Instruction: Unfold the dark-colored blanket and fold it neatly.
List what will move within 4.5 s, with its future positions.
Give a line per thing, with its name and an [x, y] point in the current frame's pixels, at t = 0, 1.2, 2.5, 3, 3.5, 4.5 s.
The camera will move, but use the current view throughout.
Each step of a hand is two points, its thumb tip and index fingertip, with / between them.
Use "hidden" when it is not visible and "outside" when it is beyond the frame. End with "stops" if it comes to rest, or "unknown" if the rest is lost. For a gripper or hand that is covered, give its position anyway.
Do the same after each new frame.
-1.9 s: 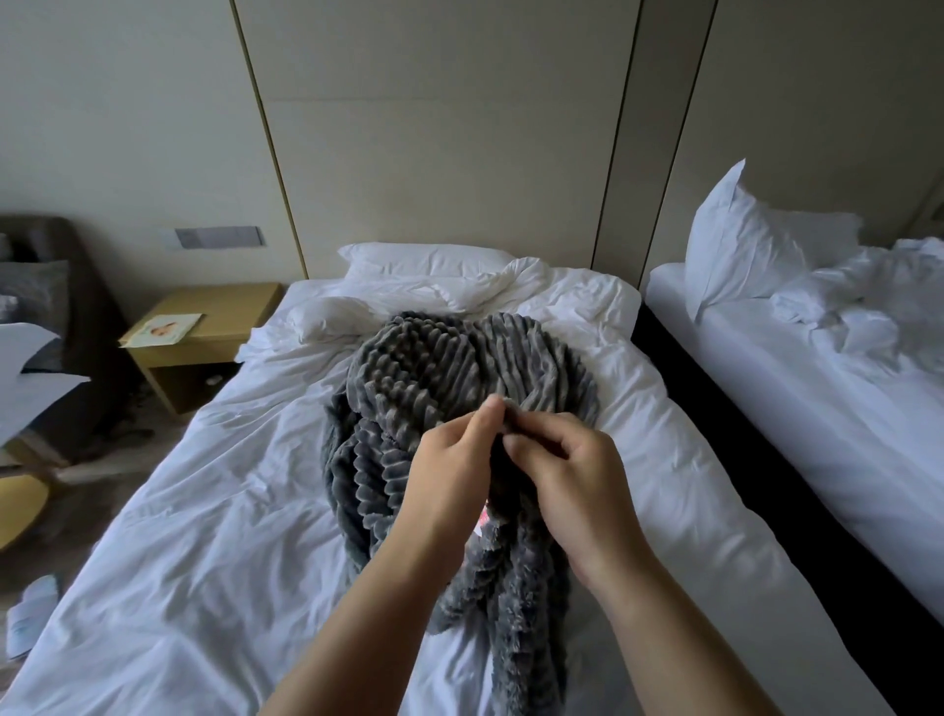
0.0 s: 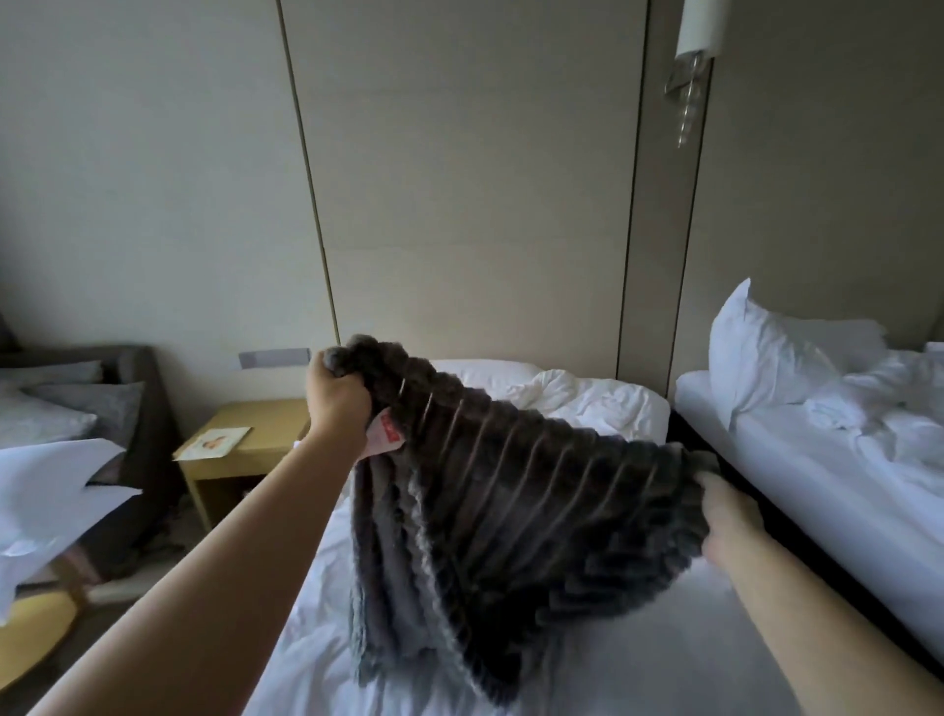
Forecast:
dark gray ribbed blanket: [501, 509] [470, 574] [451, 580] [453, 603] [452, 615] [444, 605]
left hand: [349, 391]/[358, 362] [390, 618]/[400, 595] [343, 672]/[377, 632] outside outside outside
right hand: [681, 476]/[674, 481] outside outside/[456, 690] outside outside outside

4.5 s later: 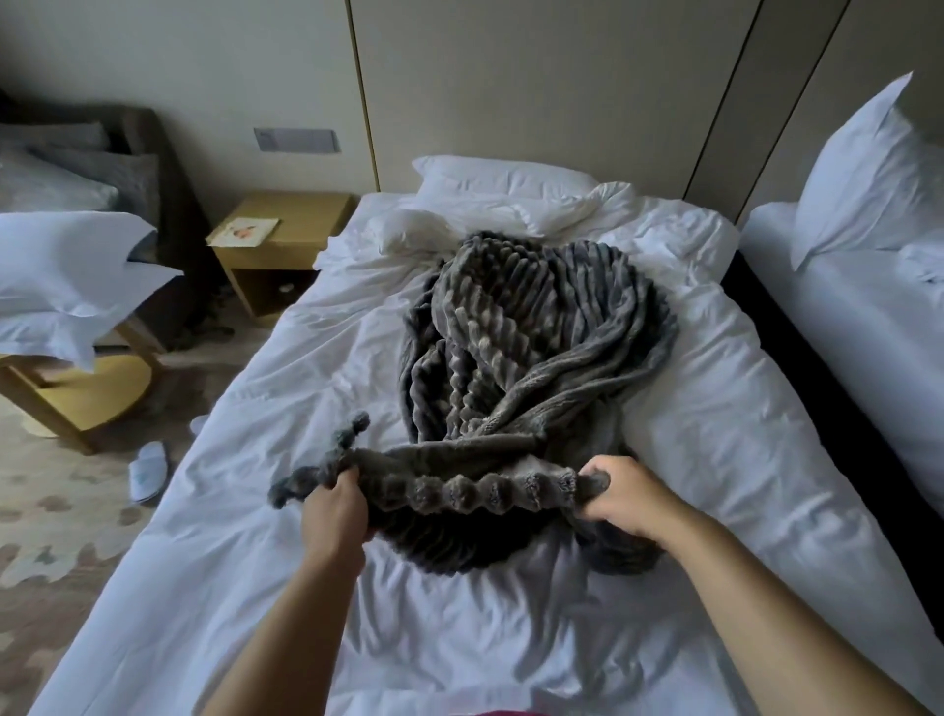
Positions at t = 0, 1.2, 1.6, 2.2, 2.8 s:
dark gray ribbed blanket: [516, 391] [510, 397] [504, 403] [584, 422] [629, 470]
left hand: [350, 467]/[362, 483] [367, 549]/[377, 552] [392, 572]/[404, 568] [351, 463]/[358, 447] [557, 575]/[553, 536]
right hand: [577, 516]/[581, 497] [569, 543]/[582, 541] [607, 472]/[609, 460] [840, 470]/[827, 454] [513, 537]/[498, 522]

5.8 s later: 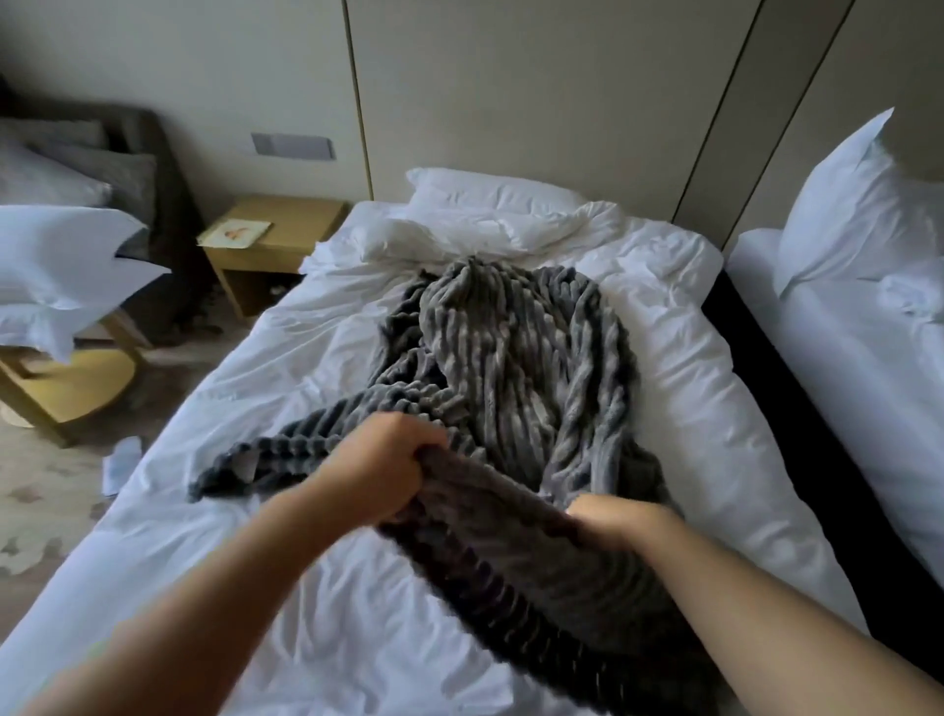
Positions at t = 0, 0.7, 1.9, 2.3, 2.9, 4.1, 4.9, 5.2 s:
dark gray ribbed blanket: [509, 435] [436, 433] [457, 445] [438, 442] [440, 451] [456, 569] outside outside
left hand: [402, 468]/[437, 470] [436, 569]/[470, 518] [394, 274]/[437, 262] [335, 338]/[328, 306] [344, 497]/[345, 468] [396, 678]/[396, 677] outside outside
right hand: [556, 534]/[559, 537] [444, 551]/[426, 533] [561, 374]/[560, 383] [681, 423]/[678, 412] [588, 528]/[576, 535] [490, 667]/[497, 661] outside outside

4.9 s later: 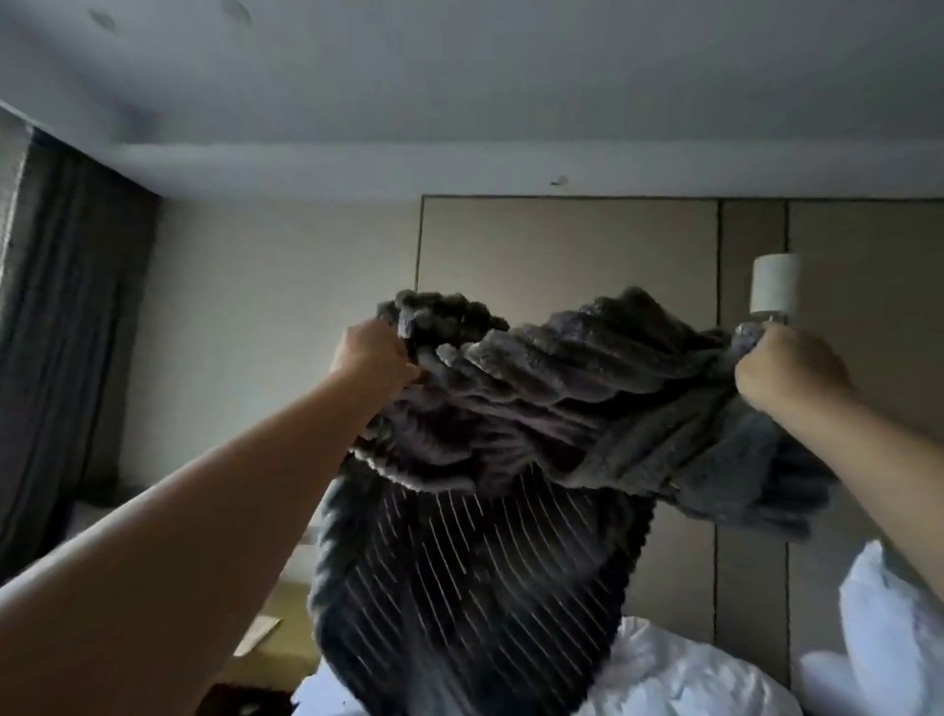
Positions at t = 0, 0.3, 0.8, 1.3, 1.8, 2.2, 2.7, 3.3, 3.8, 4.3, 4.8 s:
dark gray ribbed blanket: [524, 450] [526, 580] outside outside outside outside outside outside outside outside outside
left hand: [410, 367]/[396, 359] [388, 422]/[393, 420] outside outside outside outside outside outside outside outside outside
right hand: [759, 362]/[768, 347] [842, 444]/[817, 404] outside outside outside outside outside outside outside outside outside

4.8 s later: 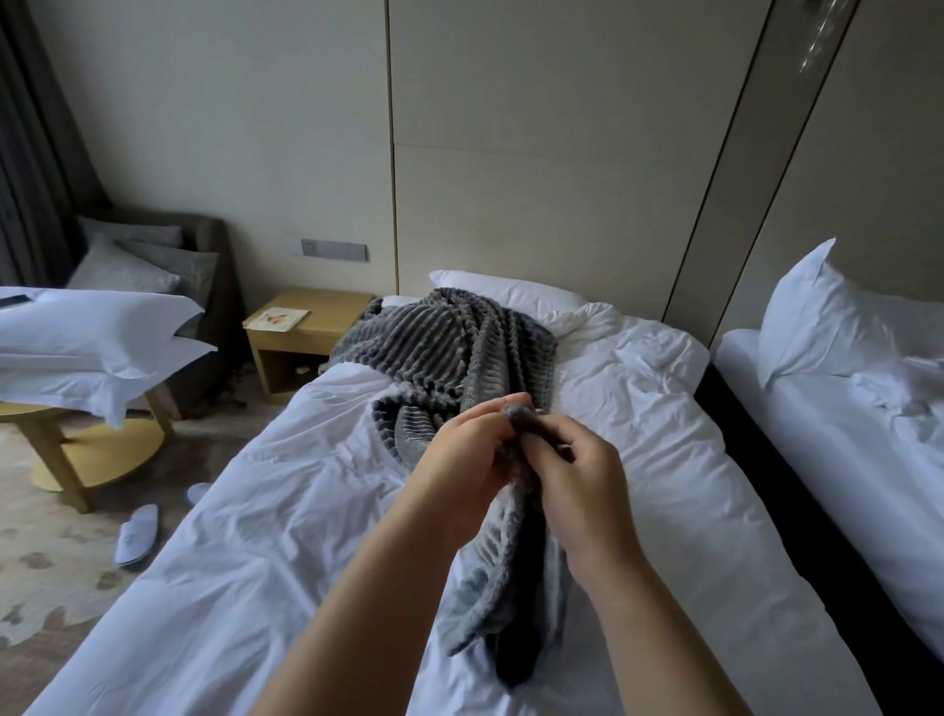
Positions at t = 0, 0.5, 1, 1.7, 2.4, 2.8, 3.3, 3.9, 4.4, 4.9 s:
dark gray ribbed blanket: [472, 381] [473, 377] [466, 377] [466, 416] [454, 426] [462, 441] [457, 433] [448, 420] [451, 430] [461, 440]
left hand: [513, 431]/[534, 399] [500, 416]/[513, 401] [498, 423]/[516, 397] [472, 455]/[484, 522] [345, 474]/[339, 438] [290, 483]/[271, 504] [336, 616]/[342, 615] [334, 603]/[339, 600] [335, 571]/[347, 573] [370, 581]/[381, 574]
right hand: [522, 431]/[510, 425] [507, 455]/[482, 424] [510, 467]/[493, 430] [494, 528]/[449, 512] [585, 574]/[578, 575] [732, 509]/[711, 503] [566, 658]/[563, 651] [426, 562]/[405, 560] [544, 659]/[540, 675] [581, 692]/[576, 682]

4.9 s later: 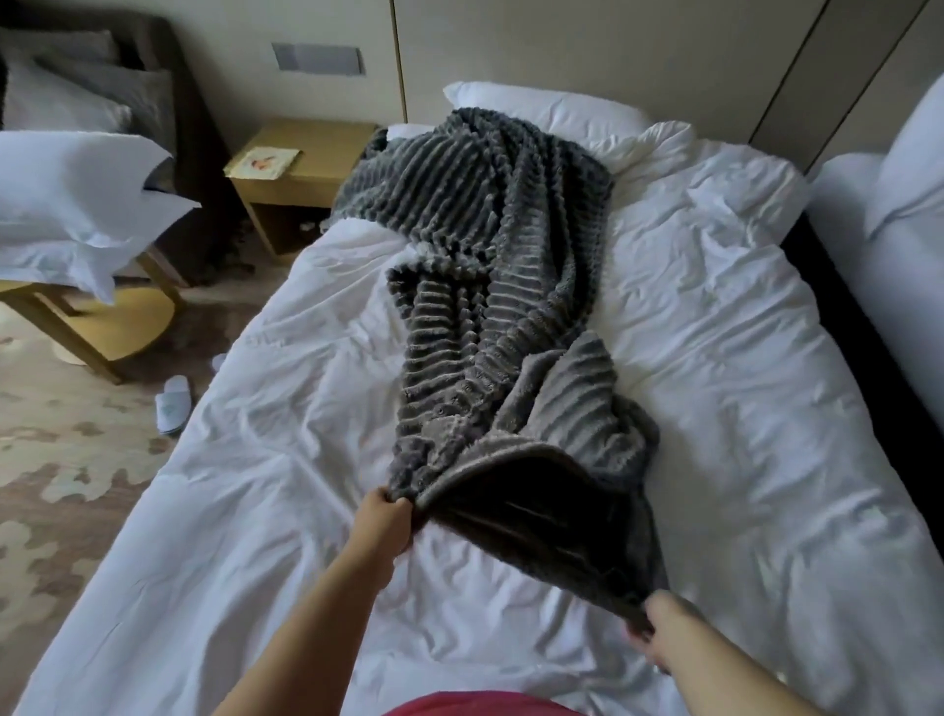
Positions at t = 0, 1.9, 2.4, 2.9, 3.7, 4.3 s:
dark gray ribbed blanket: [501, 332] [497, 329] [514, 326] [506, 394] [526, 426] [516, 444]
left hand: [399, 509]/[411, 504] [308, 477]/[325, 478] [270, 431]/[289, 432] [337, 636]/[344, 640] [406, 624]/[405, 636] [415, 616]/[414, 599]

